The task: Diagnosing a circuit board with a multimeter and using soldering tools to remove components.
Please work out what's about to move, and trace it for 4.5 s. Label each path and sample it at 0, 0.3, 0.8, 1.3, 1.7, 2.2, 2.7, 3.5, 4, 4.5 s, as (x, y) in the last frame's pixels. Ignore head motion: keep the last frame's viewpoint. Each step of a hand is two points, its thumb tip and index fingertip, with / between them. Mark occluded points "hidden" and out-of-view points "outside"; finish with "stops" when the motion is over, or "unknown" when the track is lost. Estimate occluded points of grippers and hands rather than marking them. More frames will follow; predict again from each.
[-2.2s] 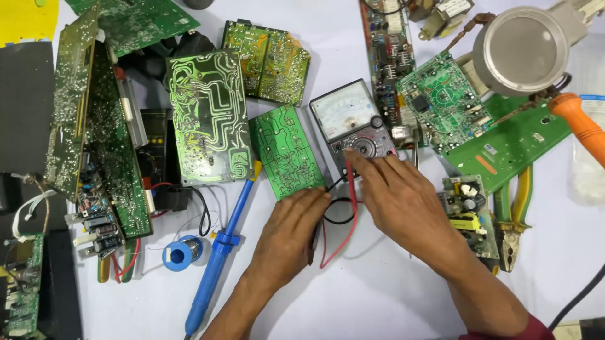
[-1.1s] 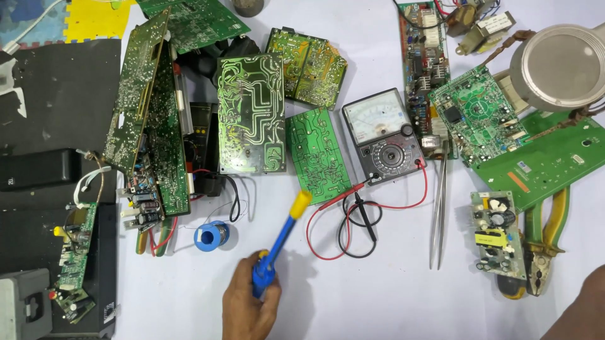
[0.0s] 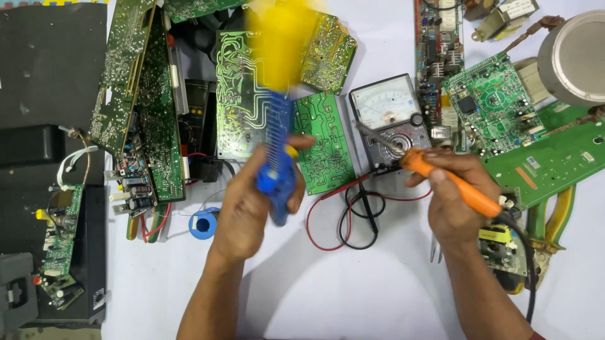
blue and yellow desoldering pump: (276, 170) (236, 129) (249, 124) (289, 134) (369, 230) (318, 215) (200, 131) (263, 136) (257, 145) (374, 240)
orange soldering iron: (440, 178) (405, 191) (409, 192) (475, 174) (454, 185) (467, 179) (399, 199) (409, 206) (470, 188) (404, 197)
left hand: (266, 211)/(301, 150) (224, 154)/(243, 105) (248, 145)/(260, 104) (327, 155)/(296, 116) (355, 231)/(359, 217) (309, 228)/(318, 212) (208, 148)/(232, 105) (261, 159)/(274, 115) (291, 174)/(273, 120) (357, 243)/(366, 231)
right hand: (436, 174)/(435, 163) (406, 187)/(402, 182) (405, 190)/(403, 183) (499, 194)/(491, 168) (490, 218)/(463, 185) (473, 201)/(469, 178) (399, 207)/(400, 192) (409, 206)/(403, 199) (488, 209)/(482, 184) (424, 232)/(398, 195)

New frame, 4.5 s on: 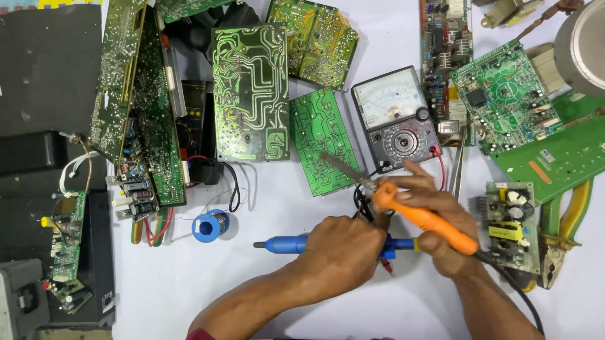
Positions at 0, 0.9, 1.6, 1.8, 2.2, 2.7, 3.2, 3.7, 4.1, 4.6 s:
blue and yellow desoldering pump: (380, 246) (225, 155) (275, 159) (282, 165) (353, 215) (381, 243) (220, 154) (231, 148) (237, 148) (265, 174)
orange soldering iron: (411, 211) (423, 209) (420, 208) (421, 209) (580, 182) (417, 217) (392, 207) (397, 209) (392, 212) (500, 197)
left hand: (363, 245)/(372, 232) (247, 171)/(248, 129) (277, 186)/(285, 135) (281, 194)/(291, 146) (352, 224)/(349, 196) (358, 242)/(365, 243) (207, 179)/(237, 122) (222, 171)/(239, 122) (229, 168)/(245, 120) (295, 205)/(284, 143)
right hand: (432, 240)/(404, 199) (414, 203)/(412, 204) (414, 204)/(410, 202) (415, 203)/(412, 203) (590, 224)/(560, 167) (432, 244)/(408, 208) (379, 209)/(378, 198) (383, 209)/(381, 198) (379, 213)/(377, 202) (510, 223)/(508, 184)

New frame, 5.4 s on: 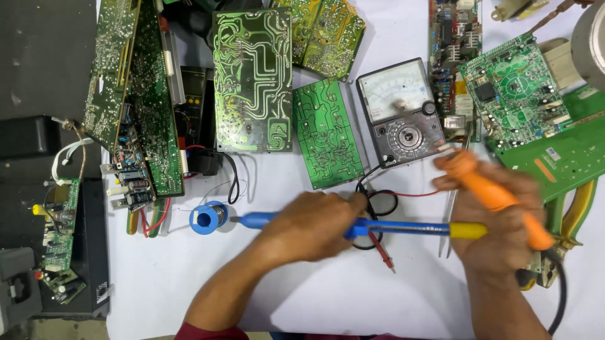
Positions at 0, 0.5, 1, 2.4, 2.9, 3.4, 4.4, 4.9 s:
blue and yellow desoldering pump: (355, 228) (222, 134) (244, 135) (363, 228) (224, 132) (221, 133) (377, 229) (376, 234)
orange soldering iron: (484, 187) (394, 208) (395, 210) (501, 209) (395, 219) (390, 217) (535, 182) (469, 201)
left hand: (353, 233)/(355, 221) (200, 154)/(235, 106) (236, 156)/(257, 112) (357, 236)/(366, 220) (196, 146)/(235, 101) (204, 150)/(226, 107) (368, 235)/(369, 212) (360, 236)/(368, 222)
right hand: (505, 216)/(483, 178) (381, 209)/(375, 199) (383, 212)/(378, 203) (547, 240)/(508, 194) (386, 221)/(381, 209) (378, 219)/(372, 205) (558, 209)/(543, 163) (490, 227)/(470, 191)

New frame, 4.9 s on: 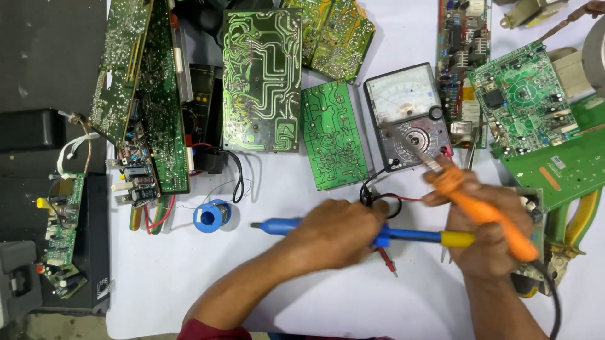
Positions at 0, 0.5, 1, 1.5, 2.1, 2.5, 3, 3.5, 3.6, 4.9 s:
blue and yellow desoldering pump: (378, 234) (230, 129) (276, 182) (285, 181) (367, 203) (392, 242) (272, 160) (247, 132) (247, 132) (383, 245)
orange soldering iron: (473, 203) (384, 209) (389, 214) (393, 214) (417, 221) (438, 227) (447, 201) (404, 209) (405, 210) (445, 220)
left hand: (362, 236)/(370, 222) (228, 151)/(241, 103) (284, 213)/(281, 145) (294, 212)/(294, 145) (380, 217)/(369, 187) (376, 249)/(379, 247) (310, 191)/(304, 148) (234, 154)/(257, 109) (238, 155)/(258, 109) (375, 255)/(371, 241)
right hand: (493, 229)/(474, 192) (373, 210)/(369, 197) (378, 211)/(369, 206) (380, 213)/(372, 207) outside/(593, 164) (466, 262)/(425, 219) (446, 204)/(434, 188) (394, 211)/(388, 200) (395, 211)/(388, 200) (472, 248)/(439, 204)

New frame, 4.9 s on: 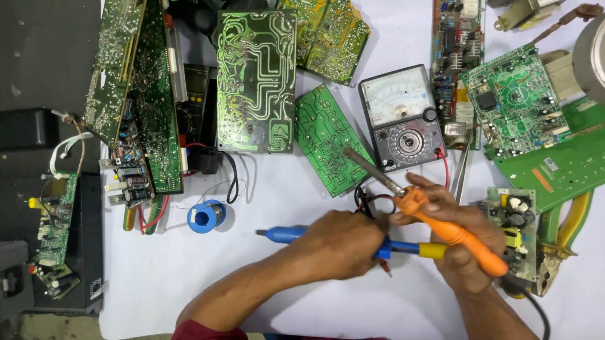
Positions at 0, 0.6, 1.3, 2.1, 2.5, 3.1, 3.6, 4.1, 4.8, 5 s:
blue and yellow desoldering pump: (378, 246) (248, 143) (264, 154) (296, 223) (276, 234) (267, 219) (258, 208) stops
orange soldering iron: (439, 223) (411, 208) (429, 216) outside outside outside stops
red multimeter probe: (385, 266) (385, 266) (385, 266) (385, 266) (385, 266) (385, 266) (385, 266) (403, 224) (356, 191) (367, 185)
black multimeter probe: (365, 205) (365, 205) (365, 205) (365, 205) (365, 205) (375, 215) (465, 182) (483, 151) (381, 178) (390, 181)
left hand: (371, 257)/(367, 243) (248, 170)/(258, 116) (262, 181)/(272, 133) (318, 237)/(302, 200) (291, 244)/(273, 208) (281, 221)/(262, 196) (303, 224)/(275, 197) (358, 227)/(380, 211) (350, 185)/(363, 177) (357, 189)/(364, 160)
right hand: (466, 250)/(434, 206) (397, 206)/(390, 191) (405, 212)/(399, 201) outside outside (368, 228)/(384, 213) (457, 215)/(487, 182) (471, 192)/(478, 173) (371, 180)/(363, 170) (374, 183)/(369, 176)

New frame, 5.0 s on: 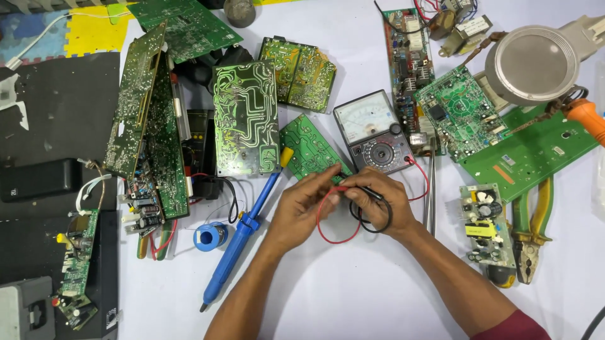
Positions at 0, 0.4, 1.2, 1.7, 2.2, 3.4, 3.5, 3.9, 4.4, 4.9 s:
red multimeter probe: (337, 189) (327, 193) (301, 183) (305, 185) (306, 189) (303, 181) stops
black multimeter probe: (364, 188) (355, 194) (349, 182) (352, 195) stops
left hand: (333, 195)/(337, 170) (339, 194)/(336, 173) (317, 176)/(320, 171) (321, 178)/(320, 174) (324, 180)/(322, 180) (322, 176)/(319, 173) (322, 176)/(319, 173) (321, 175)/(319, 173) (320, 174)/(318, 170) (323, 176)/(320, 177)
right hand: (347, 189)/(342, 184) (340, 194)/(336, 187) (339, 179)/(335, 166) (338, 189)/(337, 181) (336, 183)/(334, 171) (336, 188)/(334, 179) stops

